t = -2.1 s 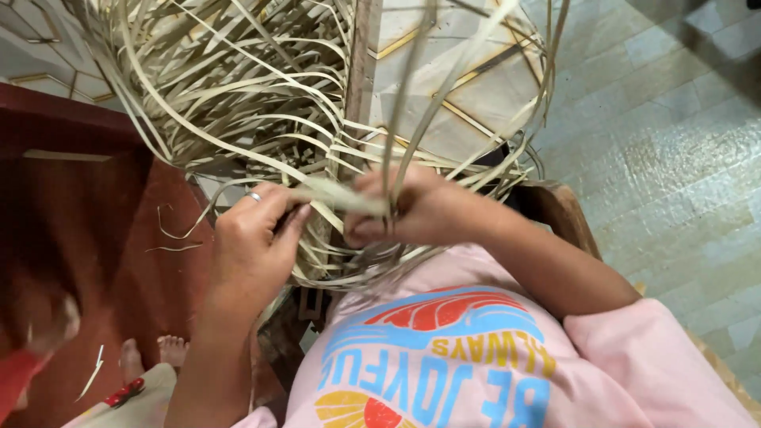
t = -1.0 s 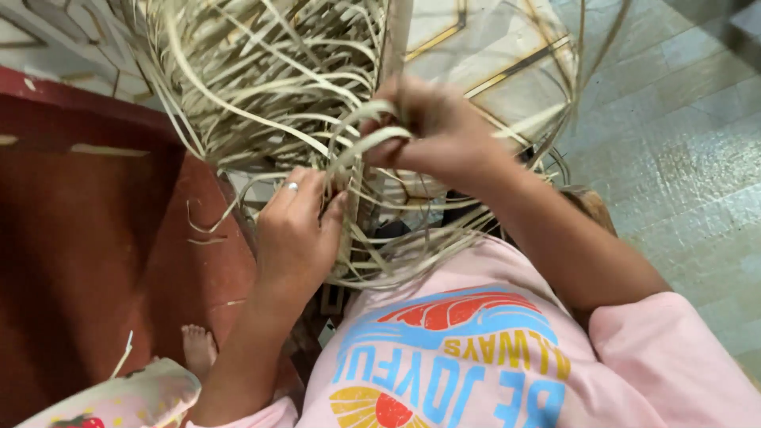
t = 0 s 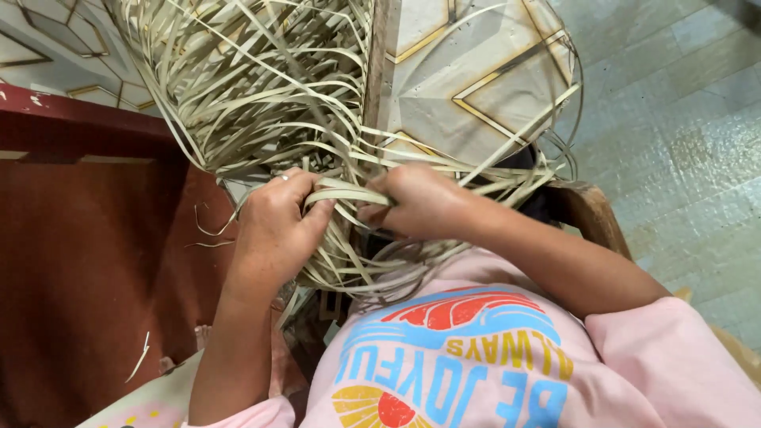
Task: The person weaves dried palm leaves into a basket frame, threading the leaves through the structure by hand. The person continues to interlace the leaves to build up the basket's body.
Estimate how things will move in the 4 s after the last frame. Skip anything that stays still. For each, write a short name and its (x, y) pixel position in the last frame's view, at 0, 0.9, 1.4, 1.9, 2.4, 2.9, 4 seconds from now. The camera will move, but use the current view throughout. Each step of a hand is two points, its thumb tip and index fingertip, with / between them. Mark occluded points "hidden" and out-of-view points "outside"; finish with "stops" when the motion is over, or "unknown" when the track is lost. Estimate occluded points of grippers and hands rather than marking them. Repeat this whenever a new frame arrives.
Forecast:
bunch of dried palm leaf strips: (345, 193) (396, 161) (363, 52) (196, 127) (275, 166) (281, 184) (283, 175)
left hand: (332, 200)/(323, 191) (332, 200)/(324, 195) (330, 189)/(313, 186) (66, 6)/outside (270, 218)/(281, 206) (294, 239)/(296, 231) (308, 195)/(310, 178)
right hand: (355, 217)/(373, 215) (504, 257)/(494, 262) (552, 137)/(535, 64) (423, 219)/(435, 227) (343, 160)/(341, 150) (326, 198)/(300, 160) (336, 169)/(332, 171)

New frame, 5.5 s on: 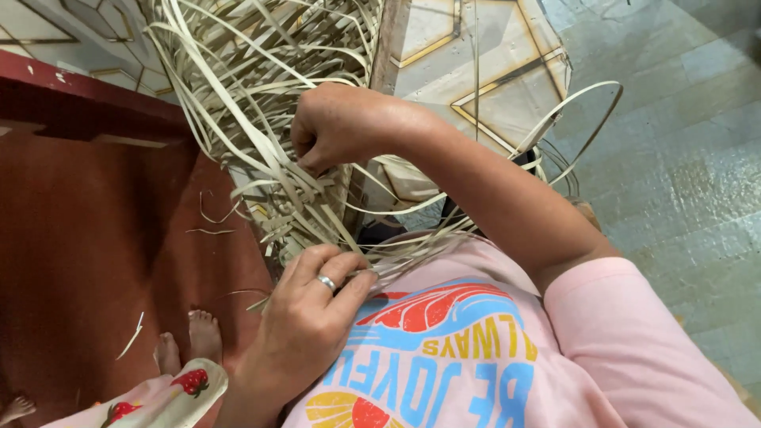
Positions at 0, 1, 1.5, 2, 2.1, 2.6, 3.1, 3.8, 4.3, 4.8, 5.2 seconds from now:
bunch of dried palm leaf strips: (285, 172) (282, 174) (278, 180) (285, 164) (290, 175) (285, 166) (287, 184) (279, 167) (285, 170) (287, 170) (301, 180)
left hand: (368, 281)/(367, 274) (336, 238)/(351, 224) (226, 397)/(283, 377) (3, 328)/(21, 363) (79, 300)/(76, 280) (305, 203)/(308, 209) (230, 220)/(228, 223) (292, 203)/(295, 209) (289, 210)/(289, 206) (303, 216)/(299, 221) (315, 220)/(308, 226)
right hand: (318, 159)/(327, 162) (359, 175)/(301, 184) (355, 306)/(242, 243) (370, 144)/(361, 137) (355, 174)/(348, 169) (321, 198)/(323, 194) (328, 190)/(325, 189) (308, 173)/(289, 155) (342, 185)/(306, 94) (314, 122)/(294, 78) (337, 179)/(322, 171)

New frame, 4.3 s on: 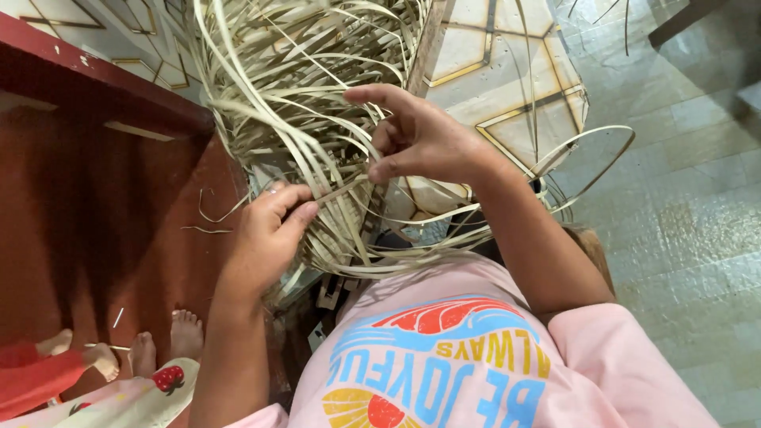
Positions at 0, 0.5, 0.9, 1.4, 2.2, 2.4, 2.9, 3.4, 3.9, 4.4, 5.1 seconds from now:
bunch of dried palm leaf strips: (315, 166) (318, 167) (329, 177) (327, 170) (327, 179) (328, 180) (332, 184) (338, 183) (341, 191) (353, 189) (336, 171)
left hand: (315, 205)/(315, 202) (328, 212)/(324, 217) (341, 216)/(332, 223) (307, 206)/(320, 203) (238, 197)/(225, 179) (334, 219)/(315, 209) (325, 209)/(321, 214) (327, 213)/(326, 223) (339, 221)/(336, 225) (330, 216)/(326, 229) (339, 218)/(330, 229)
right hand: (372, 185)/(348, 97) (352, 124)/(342, 80) (365, 180)/(352, 171) (400, 164)/(383, 154) (408, 163)/(398, 154) (384, 184)/(375, 180) (375, 194)/(371, 209) (378, 197)/(370, 205) (357, 223)/(363, 224) (436, 201)/(424, 198) (341, 196)/(342, 189)

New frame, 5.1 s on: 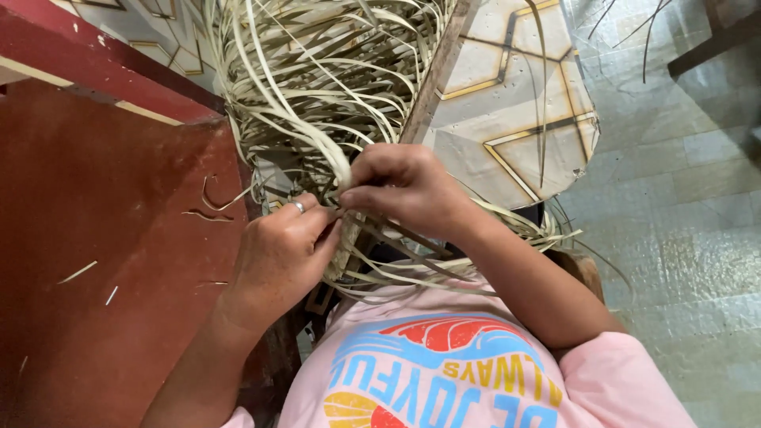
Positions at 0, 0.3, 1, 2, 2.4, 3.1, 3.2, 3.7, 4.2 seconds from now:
bunch of dried palm leaf strips: (340, 172) (349, 173) (352, 186) (371, 168) (346, 170) (372, 191) (370, 206) (367, 186) (369, 171)
left hand: (339, 220)/(329, 230) (343, 217)/(336, 229) (346, 208)/(347, 220) (348, 215)/(340, 222) (345, 213)/(345, 210) (351, 212)/(347, 209) (355, 207)/(351, 212) (356, 205)/(348, 205) (355, 211)/(354, 209)
right hand: (343, 199)/(344, 192) (343, 217)/(356, 209) (360, 227)/(375, 227) (400, 197)/(397, 185) (349, 207)/(352, 191) (387, 267)/(389, 254) (378, 266)/(386, 255) (375, 232)/(379, 224) (379, 173)/(380, 200)

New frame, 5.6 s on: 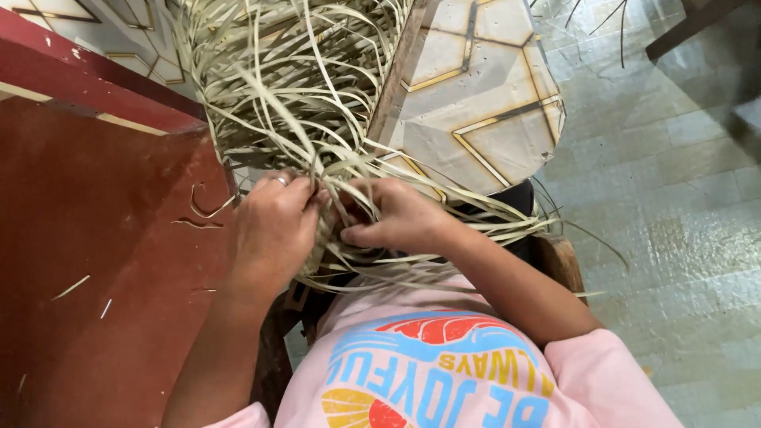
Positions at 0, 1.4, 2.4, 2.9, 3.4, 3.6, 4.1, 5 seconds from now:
bunch of dried palm leaf strips: (331, 176) (322, 141) (342, 163) (383, 103) (391, 118) (451, 88) (217, 85) (303, 172)
left hand: (324, 197)/(310, 196) (327, 190)/(321, 187) (333, 185)/(318, 186) (333, 184)/(327, 186) (320, 180)/(325, 183) (320, 179)/(316, 187) outside (286, 212)/(293, 208)
right hand: (348, 237)/(338, 214) (331, 164)/(332, 159) (346, 211)/(362, 204) (415, 134)/(419, 114) (424, 174)/(410, 174) (568, 37)/outside (363, 169)/(353, 163) (327, 197)/(324, 172)

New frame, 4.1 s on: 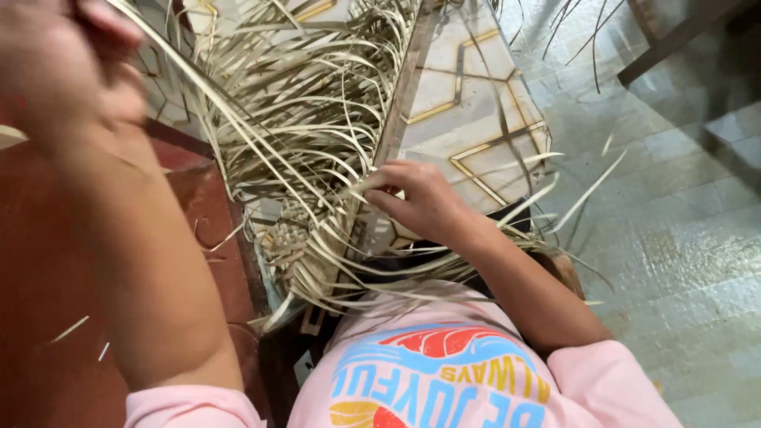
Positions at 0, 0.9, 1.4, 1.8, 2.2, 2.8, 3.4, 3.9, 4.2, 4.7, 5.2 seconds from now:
bunch of dried palm leaf strips: (238, 125) (317, 200) (315, 195) (316, 191) (319, 195) (303, 180) (314, 206) (294, 209) (296, 211) (300, 203) (291, 202)
left hand: outside/(102, 24) (300, 237)/(307, 233) (262, 250)/(267, 270) (268, 224)/(295, 203) (313, 213)/(305, 200) (321, 235)/(341, 211) (323, 254)/(329, 256) (53, 265)/(53, 251) (285, 281)/(274, 285) (296, 232)/(302, 233) (101, 240)/(119, 240)
right hand: (369, 195)/(360, 189) (337, 222)/(333, 199) (329, 219)/(331, 213) (349, 189)/(333, 180) (338, 195)/(335, 191) (334, 188)/(330, 156) (368, 245)/(346, 223) (391, 203)/(385, 186) (321, 219)/(315, 217) (320, 221)/(322, 223) (312, 229)/(306, 201)

